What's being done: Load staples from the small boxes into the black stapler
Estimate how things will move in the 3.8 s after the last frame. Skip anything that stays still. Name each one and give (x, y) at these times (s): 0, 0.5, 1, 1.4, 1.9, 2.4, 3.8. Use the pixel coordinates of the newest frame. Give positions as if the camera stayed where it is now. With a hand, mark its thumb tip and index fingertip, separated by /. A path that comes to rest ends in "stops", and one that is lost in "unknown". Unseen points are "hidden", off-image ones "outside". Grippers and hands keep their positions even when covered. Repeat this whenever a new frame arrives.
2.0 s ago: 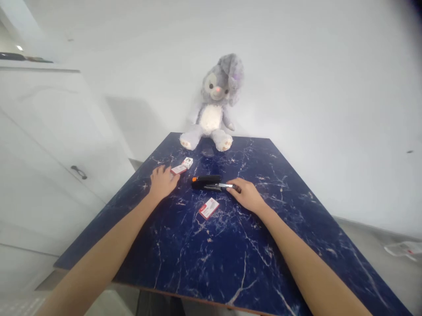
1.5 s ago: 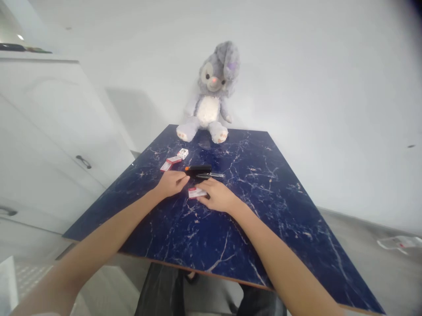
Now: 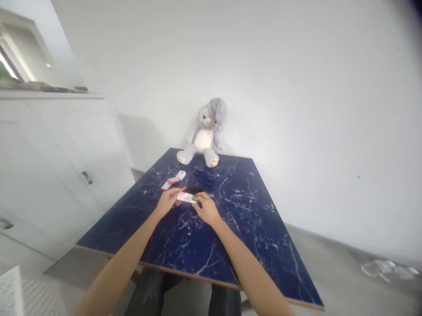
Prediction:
red and white staple box: (186, 197) (189, 194) (189, 194) (192, 195) (193, 204) stops
right hand: (196, 202)/(194, 200) (202, 197)/(201, 196) (209, 192)/(206, 191) (205, 194)/(203, 191) (212, 191)/(211, 192) stops

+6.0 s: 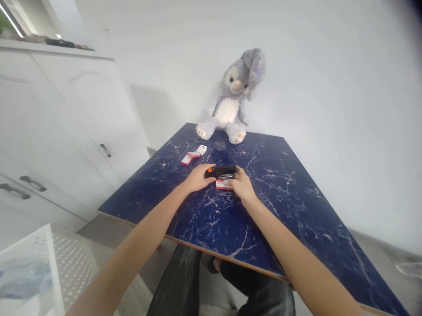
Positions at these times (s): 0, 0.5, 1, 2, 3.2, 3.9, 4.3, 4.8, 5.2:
red and white staple box: (187, 160) (183, 150) (187, 148) (222, 174) (216, 168) (213, 178) (214, 165) (222, 174) (222, 175)
red and white staple box: (194, 154) (189, 149) (191, 149) (223, 181) (220, 178) (222, 179) (222, 179) hidden hidden
left hand: (214, 178)/(216, 165) (189, 154)/(186, 151) (192, 155)/(186, 149) (219, 189)/(217, 175) (218, 171)/(219, 166) (220, 186)/(221, 176) (221, 171)/(217, 160) (225, 183)/(225, 170) (223, 185)/(225, 169)
right hand: (229, 182)/(232, 166) (234, 179)/(239, 164) (236, 169)/(236, 161) (234, 169)/(231, 171) (231, 170)/(231, 172) stops

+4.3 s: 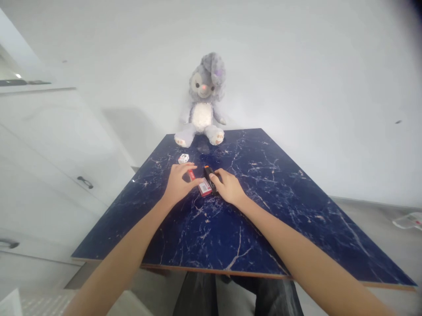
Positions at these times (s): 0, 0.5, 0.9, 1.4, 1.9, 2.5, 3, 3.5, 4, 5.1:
red and white staple box: (192, 175) (203, 182) (203, 183) (203, 184) (201, 184) stops
small white box: (184, 158) (184, 158) (184, 158) (184, 158) (184, 158) (184, 158) (184, 158) (184, 158) (186, 157) (193, 171)
left hand: (201, 179)/(195, 169) (209, 190)/(207, 176) (208, 193)/(207, 175) (206, 196)/(208, 176) (208, 197)/(206, 171) (205, 193)/(202, 169) (204, 192)/(204, 173) (205, 191)/(204, 171) (189, 165)/(186, 158) (195, 175)/(195, 171)

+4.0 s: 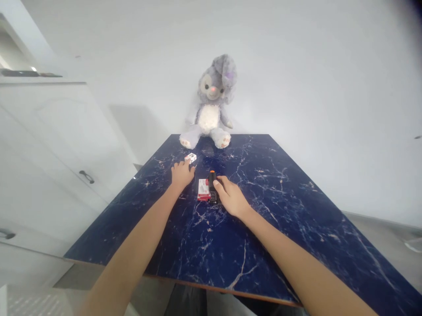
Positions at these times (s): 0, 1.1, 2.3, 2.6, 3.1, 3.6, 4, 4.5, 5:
small white box: (191, 159) (197, 174) stops
left hand: (193, 167)/(190, 160) (198, 178)/(200, 174) (200, 178)/(202, 174) (200, 178)/(202, 174) (200, 178)/(202, 173) (200, 178)/(203, 173) (200, 178)/(203, 173) (197, 172)/(199, 169) (199, 172)/(200, 167)

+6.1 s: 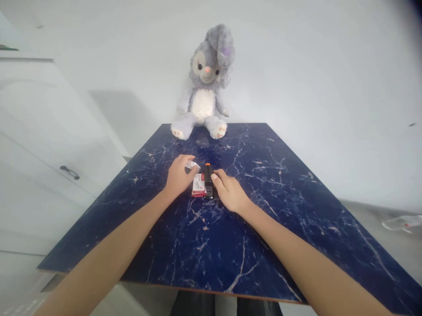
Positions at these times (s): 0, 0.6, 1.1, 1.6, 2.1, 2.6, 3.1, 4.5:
black stapler with orange tip: (208, 179) (208, 180) (207, 178) (208, 178) (208, 178) (209, 177) (209, 179) (212, 170)
left hand: (194, 167)/(195, 160) (194, 167)/(195, 162) (189, 164)/(191, 160) (189, 163)/(192, 164) (195, 165)/(199, 166) (194, 166)/(205, 169) (203, 174)/(212, 169) (196, 166)/(202, 159)
right hand: (214, 176)/(211, 177) (214, 176)/(211, 178) (214, 176)/(212, 169) (205, 185)/(209, 170) (206, 185)/(209, 171) (207, 190)/(209, 171) (209, 188)/(207, 171) (222, 172)/(221, 160)

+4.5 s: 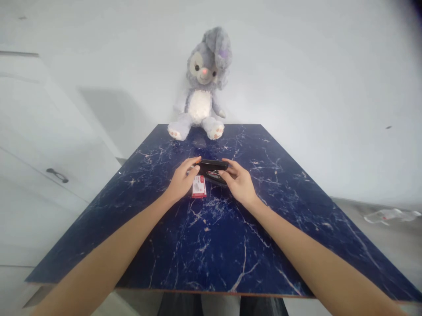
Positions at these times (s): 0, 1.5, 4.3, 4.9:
black stapler with orange tip: (212, 170) (211, 176) (286, 157) (294, 153)
red and white staple box: (198, 196) (199, 196) hidden (283, 165)
red and white staple box: (198, 184) (199, 186) hidden (283, 155)
left hand: (197, 167)/(202, 159) (204, 181)/(192, 186) (291, 157)/(282, 134) (200, 170)/(200, 162)
right hand: (222, 172)/(221, 160) (218, 185)/(216, 172) (304, 145)/(295, 146) (304, 164)/(293, 171)

